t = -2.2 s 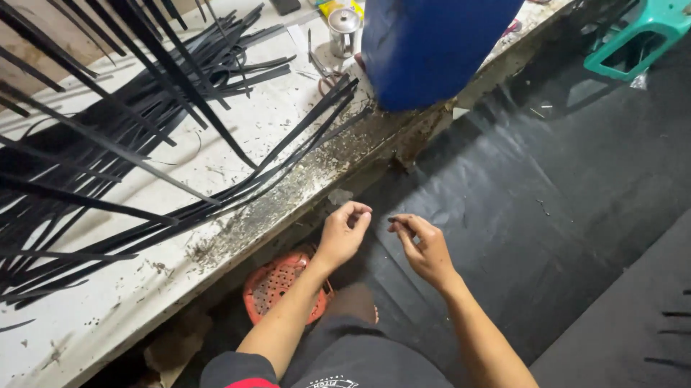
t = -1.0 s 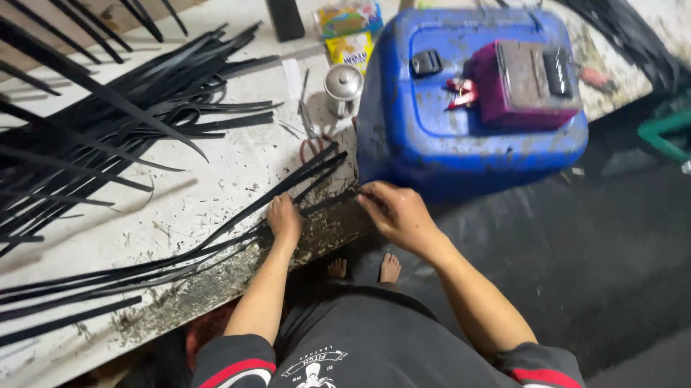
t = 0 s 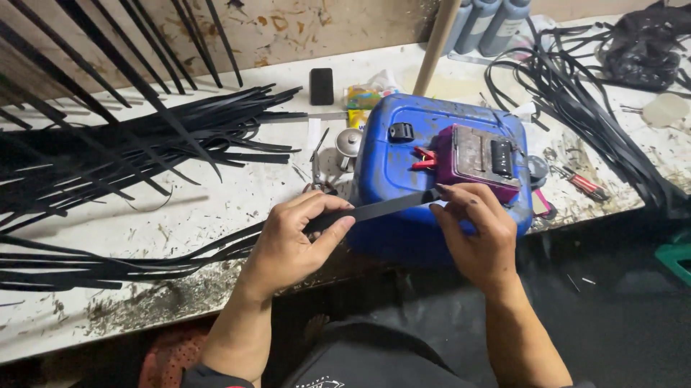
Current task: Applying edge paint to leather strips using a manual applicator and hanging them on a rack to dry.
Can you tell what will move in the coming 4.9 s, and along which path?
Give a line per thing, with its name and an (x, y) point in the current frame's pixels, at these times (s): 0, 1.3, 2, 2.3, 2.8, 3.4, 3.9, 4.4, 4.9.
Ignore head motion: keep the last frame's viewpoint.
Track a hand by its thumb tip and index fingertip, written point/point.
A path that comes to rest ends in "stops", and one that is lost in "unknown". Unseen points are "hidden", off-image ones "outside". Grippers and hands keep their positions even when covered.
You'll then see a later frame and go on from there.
black leather strip: (329, 219) (521, 135) hidden hidden hidden (479, 144) (465, 149) (488, 152) (394, 139)
left hand: (349, 215)/(352, 207) (507, 116)/(508, 114) (507, 111)/(517, 120) (503, 109)/(515, 118) (504, 118)/(516, 118) (472, 134)/(465, 124) (447, 147)/(448, 140) (462, 153)/(464, 157) (478, 158)/(482, 157)
right hand: (436, 203)/(442, 192) (504, 149)/(511, 147) (512, 137)/(514, 140) (510, 137)/(512, 143) (508, 140)/(516, 147) (499, 150)/(504, 147) (503, 152)/(509, 154) (529, 160)/(534, 163) (511, 150)/(508, 155)

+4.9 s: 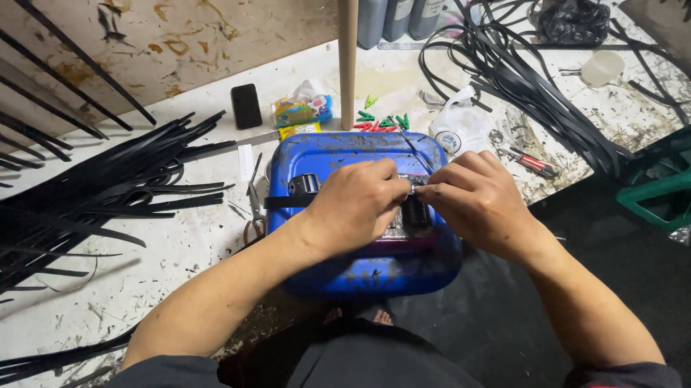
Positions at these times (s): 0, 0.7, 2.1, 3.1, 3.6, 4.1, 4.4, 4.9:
black leather strip: (292, 202) (295, 201) (292, 207) (420, 195) (424, 197) stops
right hand: (424, 192)/(423, 195) (444, 193)/(447, 200) (447, 197)/(452, 201) (458, 200)/(469, 203) (461, 199)/(468, 203) (454, 198)/(459, 202) (442, 197)/(449, 202) (450, 197)/(454, 201)

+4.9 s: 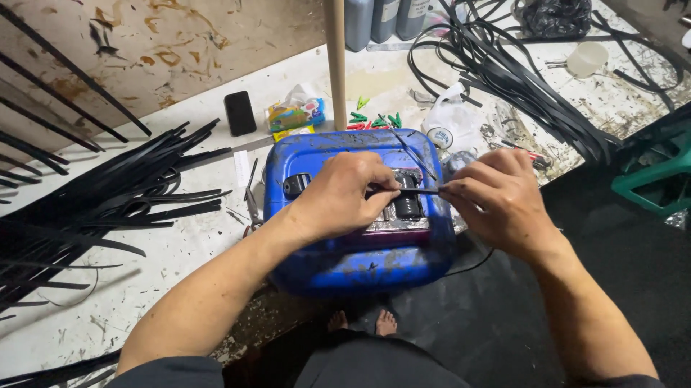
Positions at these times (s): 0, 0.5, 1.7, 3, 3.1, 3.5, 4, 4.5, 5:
black leather strip: (419, 190) (425, 191) (414, 188) (436, 187) (430, 186) (435, 187) (433, 185) (426, 186) (436, 189)
left hand: (390, 190)/(390, 195) (388, 190)/(391, 194) (393, 190)/(395, 192) (394, 187)/(393, 191) (393, 188)/(393, 191) (392, 190)/(394, 189) (392, 189)/(395, 189) (392, 188)/(394, 188) (405, 186)/(407, 189)
right hand: (442, 191)/(447, 194) (451, 192)/(457, 195) (429, 188)/(433, 188) (459, 193)/(470, 190) (446, 191)/(452, 188) (458, 192)/(466, 193) (453, 193)/(461, 192) (441, 188)/(448, 190) (454, 186)/(460, 194)

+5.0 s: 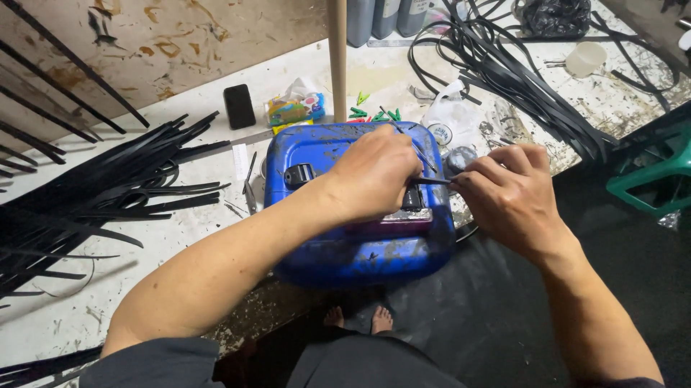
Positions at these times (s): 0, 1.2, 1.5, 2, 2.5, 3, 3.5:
black leather strip: (437, 181) (451, 172) (447, 172) (442, 172) (503, 196) (481, 274) (443, 320)
left hand: (406, 177)/(408, 181) (418, 168)/(420, 168) (418, 172)/(421, 166) (415, 175)/(425, 159) (462, 196)/(454, 191) (479, 284)/(467, 297) (437, 326)/(433, 343)
right hand: (456, 178)/(461, 187) (504, 162)/(501, 175) (494, 163)/(495, 176) (483, 169)/(483, 178) (546, 197)/(553, 225) (498, 288)/(494, 289) (465, 368)/(450, 361)

